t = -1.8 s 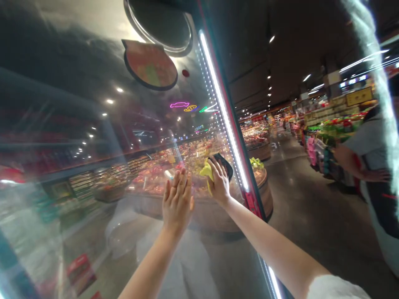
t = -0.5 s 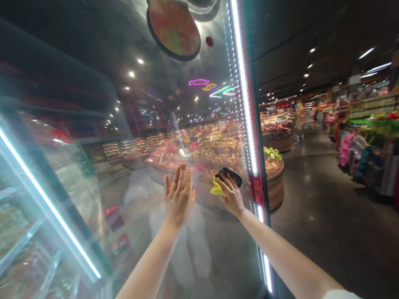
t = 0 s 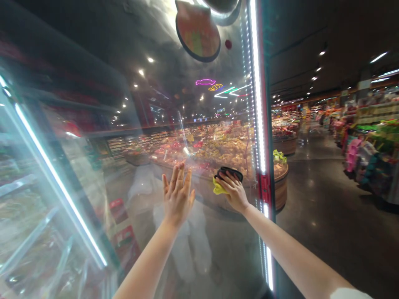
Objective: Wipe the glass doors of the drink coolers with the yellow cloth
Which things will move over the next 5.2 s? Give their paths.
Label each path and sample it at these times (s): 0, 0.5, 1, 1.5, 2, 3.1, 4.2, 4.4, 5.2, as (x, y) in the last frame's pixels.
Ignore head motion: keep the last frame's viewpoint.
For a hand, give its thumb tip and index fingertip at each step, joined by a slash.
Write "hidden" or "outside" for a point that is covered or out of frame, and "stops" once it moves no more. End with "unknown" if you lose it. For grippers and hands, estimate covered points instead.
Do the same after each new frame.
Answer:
yellow and black cloth: (227, 179) (215, 181) (196, 192) (178, 193) (145, 203) (88, 218) (60, 295) (96, 248) (103, 286)
left hand: (191, 189)/(191, 168) (174, 198)/(168, 176) (148, 215)/(139, 192) (133, 225)/(123, 201) (126, 228)/(113, 208) (121, 223)/(112, 206) (96, 273)/(80, 262) (121, 248)/(114, 232) (122, 283)/(119, 265)
right hand: (224, 186)/(215, 175) (210, 189)/(201, 178) (191, 201)/(178, 192) (172, 204)/(156, 194) (139, 209)/(132, 191) (179, 204)/(162, 191) (159, 236)/(139, 226) (162, 232)/(141, 223) (170, 231)/(154, 220)

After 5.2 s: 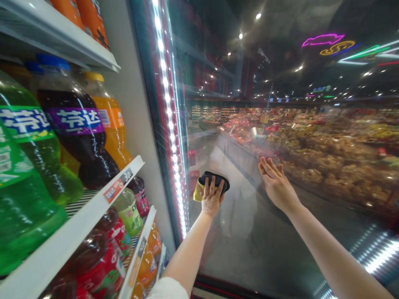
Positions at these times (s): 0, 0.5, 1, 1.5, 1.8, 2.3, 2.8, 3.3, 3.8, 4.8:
yellow and black cloth: (211, 185) (212, 182) (227, 180) (258, 176) (284, 177) (309, 189) (333, 194) (345, 198) (354, 191) (348, 159)
left hand: (220, 191)/(219, 180) (222, 185)/(218, 174) (239, 185)/(236, 173) (268, 188)/(278, 178) (294, 186)/(305, 174) (315, 199)/(335, 197) (340, 200)/(357, 203) (356, 206)/(366, 204) (369, 205)/(381, 200) (360, 177)/(370, 165)
right hand: (267, 179)/(256, 165) (267, 179)/(257, 164) (290, 212)/(291, 195) (302, 211)/(297, 190) (327, 216)/(318, 194) (351, 222)/(339, 201) (359, 231)/(351, 209) (373, 235)/(364, 214) (367, 232)/(353, 212) (377, 205)/(367, 192)

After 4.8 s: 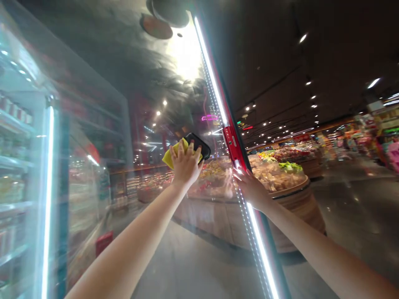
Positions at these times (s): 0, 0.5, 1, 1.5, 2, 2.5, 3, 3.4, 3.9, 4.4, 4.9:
yellow and black cloth: (186, 151) (167, 163) (140, 174) (129, 178) (99, 198) (69, 202) (60, 217) (51, 231) (24, 233) outside outside
left hand: (206, 164)/(204, 151) (189, 173)/(185, 158) (166, 182)/(159, 166) (149, 193)/(139, 173) (122, 216)/(103, 189) (89, 227)/(63, 203) (64, 253)/(34, 226) outside/(4, 258) outside outside outside
right hand: (241, 187)/(231, 180) (245, 191)/(237, 188) (204, 187)/(195, 173) (169, 195)/(158, 182) (123, 212)/(118, 199) (82, 211)/(69, 196) (39, 227)/(25, 212) (26, 249)/(8, 234) outside outside outside

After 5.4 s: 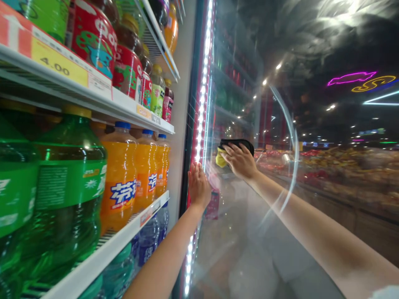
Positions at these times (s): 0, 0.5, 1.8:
yellow and black cloth: (234, 152) (263, 143) (357, 184)
left hand: (203, 178)/(200, 162) (224, 168)/(222, 152) (298, 171)/(305, 149)
right hand: (224, 162)/(217, 157) (252, 155)/(244, 143) (345, 190)/(327, 177)

